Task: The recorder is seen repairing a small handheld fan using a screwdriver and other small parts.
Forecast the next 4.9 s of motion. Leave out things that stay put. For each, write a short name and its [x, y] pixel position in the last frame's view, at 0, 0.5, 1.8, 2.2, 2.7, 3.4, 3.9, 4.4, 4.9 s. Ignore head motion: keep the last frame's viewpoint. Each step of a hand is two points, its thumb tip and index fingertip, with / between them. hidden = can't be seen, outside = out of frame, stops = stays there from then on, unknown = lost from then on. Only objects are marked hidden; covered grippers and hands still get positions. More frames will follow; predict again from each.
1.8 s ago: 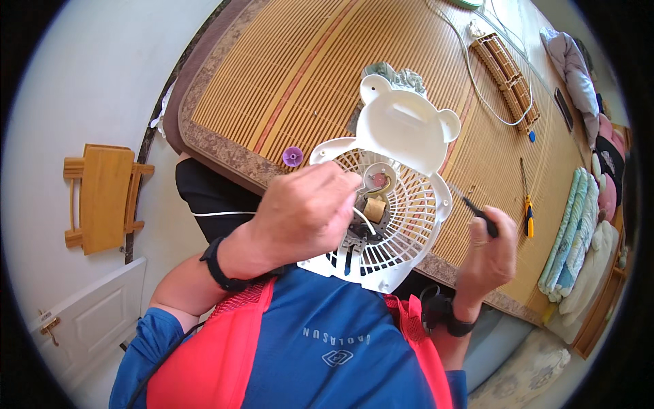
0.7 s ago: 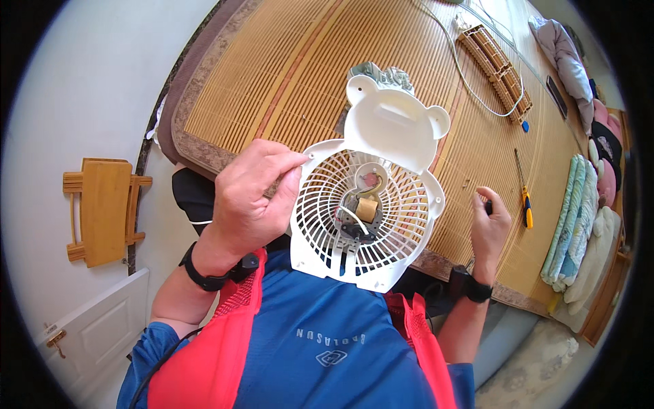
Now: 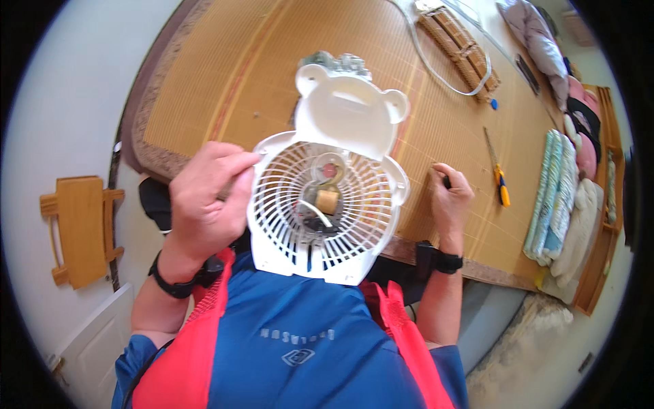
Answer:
small black screwdriver: [446, 182] [454, 205] [414, 238] [356, 235] [339, 231] [342, 233] [346, 200] [326, 202] [370, 208]
left hand: [245, 166]/[255, 156] [272, 192]/[280, 178] [304, 223]/[311, 214] [306, 207]/[318, 199] [296, 221]/[307, 212] [295, 222]/[301, 211] [317, 206]/[333, 202] [309, 200]/[318, 191] [299, 178]/[313, 175]
right hand: [435, 170]/[438, 168] [430, 192]/[432, 194] [409, 229]/[398, 214] [356, 252]/[379, 230] [346, 243]/[362, 227] [345, 240]/[359, 222] [350, 214]/[351, 196] [330, 217]/[341, 197] [376, 222]/[387, 206]

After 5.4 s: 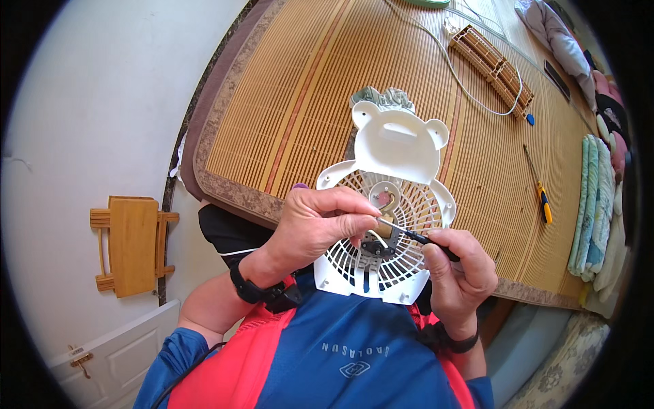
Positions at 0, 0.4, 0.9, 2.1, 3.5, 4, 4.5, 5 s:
small black screwdriver: [417, 237] [412, 235] [416, 240] [449, 215] [444, 213] [440, 220] [424, 212] [418, 211]
left hand: [367, 224]/[374, 215] [367, 219]/[375, 212] [370, 224]/[379, 212] [393, 202]/[403, 189] [392, 200]/[403, 187] [395, 203]/[402, 198] [386, 208]/[391, 209] [390, 205]/[394, 203]
right hand: [422, 248]/[434, 234] [414, 249]/[432, 234] [417, 255]/[430, 236] [468, 231]/[476, 214] [464, 226]/[464, 208] [442, 234]/[453, 218] [425, 220]/[430, 205] [413, 219]/[417, 204]

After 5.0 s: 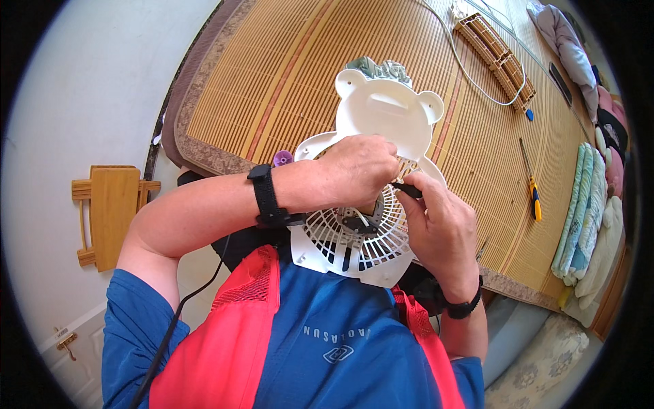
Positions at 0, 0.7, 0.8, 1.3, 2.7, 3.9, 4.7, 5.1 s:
small black screwdriver: [407, 189] [406, 177] [406, 177] [405, 178] [387, 180] [394, 181] [394, 178] [401, 182]
white bear-shaped fan housing: [370, 179] [370, 182] [370, 181] [367, 181] [368, 180] [359, 180] [353, 178] [349, 177]
small metal fan motor: [362, 217] [362, 217] [362, 217] [362, 217] [362, 217] [351, 208] [345, 206] [343, 206]
left hand: [376, 181]/[381, 179] [371, 180]/[371, 169] [371, 175]/[371, 170] [369, 180]/[375, 170] [322, 167]/[314, 118] [321, 189]/[327, 130] stops
right hand: [401, 197]/[407, 182] [400, 182]/[404, 174] [400, 184]/[404, 176] [397, 186]/[406, 176] [403, 189]/[405, 179] [404, 189]/[415, 180] [410, 183]/[425, 181] [412, 192]/[426, 184]

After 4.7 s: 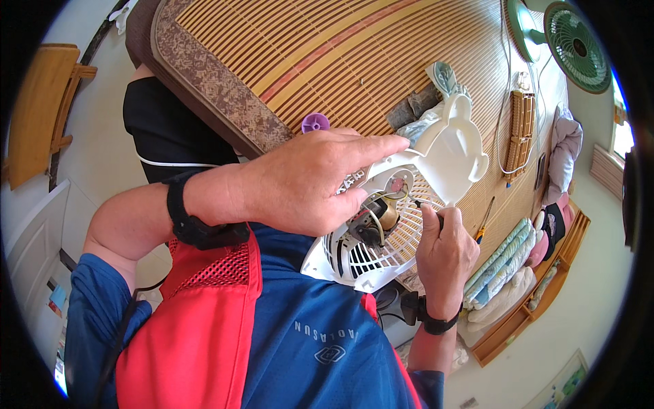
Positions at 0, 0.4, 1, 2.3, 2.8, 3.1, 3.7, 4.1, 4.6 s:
small black screwdriver: [424, 208] [424, 211] [427, 209] [460, 227] [456, 220] stops
white bear-shaped fan housing: [396, 194] [396, 194] [396, 192] [395, 191] [412, 169] [412, 172] [413, 186] stops
small metal fan motor: [375, 219] [374, 219] [376, 220] [375, 218] [385, 202] [386, 204] [387, 215] stops
left hand: [354, 192]/[408, 135] [352, 191]/[406, 135] [354, 190]/[406, 135] [350, 156]/[347, 152] [385, 152]/[373, 144] [388, 158]/[379, 141] [88, 52]/[100, 51] [135, 133]/[139, 136] [155, 124]/[157, 128]
right hand: [427, 213]/[438, 217] [421, 217]/[434, 216] [424, 211]/[436, 210] [468, 233]/[485, 236] [377, 232]/[409, 192] [374, 225]/[406, 186] [410, 246]/[443, 218] [395, 267]/[411, 262] [340, 254]/[341, 248]

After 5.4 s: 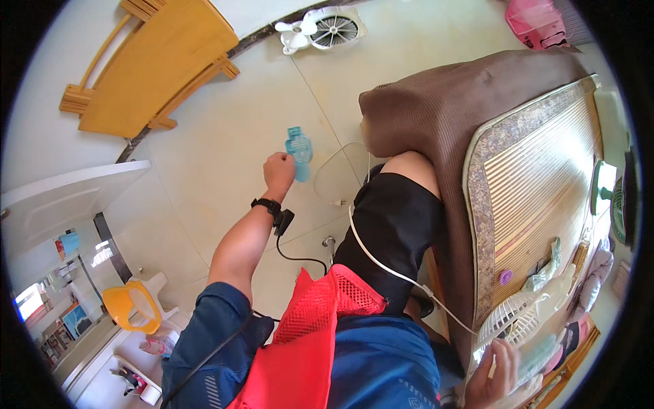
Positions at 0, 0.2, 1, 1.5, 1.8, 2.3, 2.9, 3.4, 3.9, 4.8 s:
blue vented motor cover: [298, 152] [337, 155] [534, 365] [534, 374] [575, 349] [553, 352] [551, 353] [548, 351] [526, 352] [562, 352]
left hand: [285, 157]/[285, 159] [315, 148]/[314, 146] [517, 327]/[506, 333] [520, 339]/[505, 340] [587, 308]/[574, 315] [550, 330]/[553, 314] [548, 326]/[549, 305] [543, 323]/[549, 299] [513, 326]/[522, 304] [551, 314]/[563, 287]
right hand: [490, 347]/[497, 342] [486, 356]/[495, 350] [496, 364]/[535, 363] [510, 349]/[546, 348] [552, 347]/[579, 351] [532, 347]/[555, 344] [519, 342]/[544, 327] [503, 347]/[519, 337] [494, 346]/[516, 333] [489, 340]/[522, 326]

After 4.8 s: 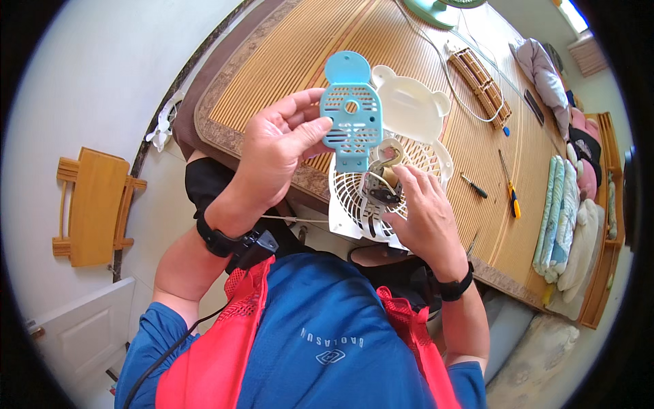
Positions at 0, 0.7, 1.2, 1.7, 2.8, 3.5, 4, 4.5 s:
small metal fan motor: [384, 187] [371, 184] [373, 183] [363, 175] [368, 173] [371, 181] [369, 179] [355, 177]
blue vented motor cover: [350, 115] [342, 121] [340, 127] hidden [332, 128] [325, 135] [327, 137] [322, 132]
left hand: [325, 119]/[331, 92] [318, 127]/[323, 101] [317, 133]/[321, 105] unknown
right hand: [392, 213]/[400, 167] [405, 205]/[399, 164] [423, 205]/[403, 171] [419, 196]/[395, 183] [417, 201]/[387, 186] [410, 198]/[397, 160] [425, 181]/[396, 164] [410, 183]/[381, 179]

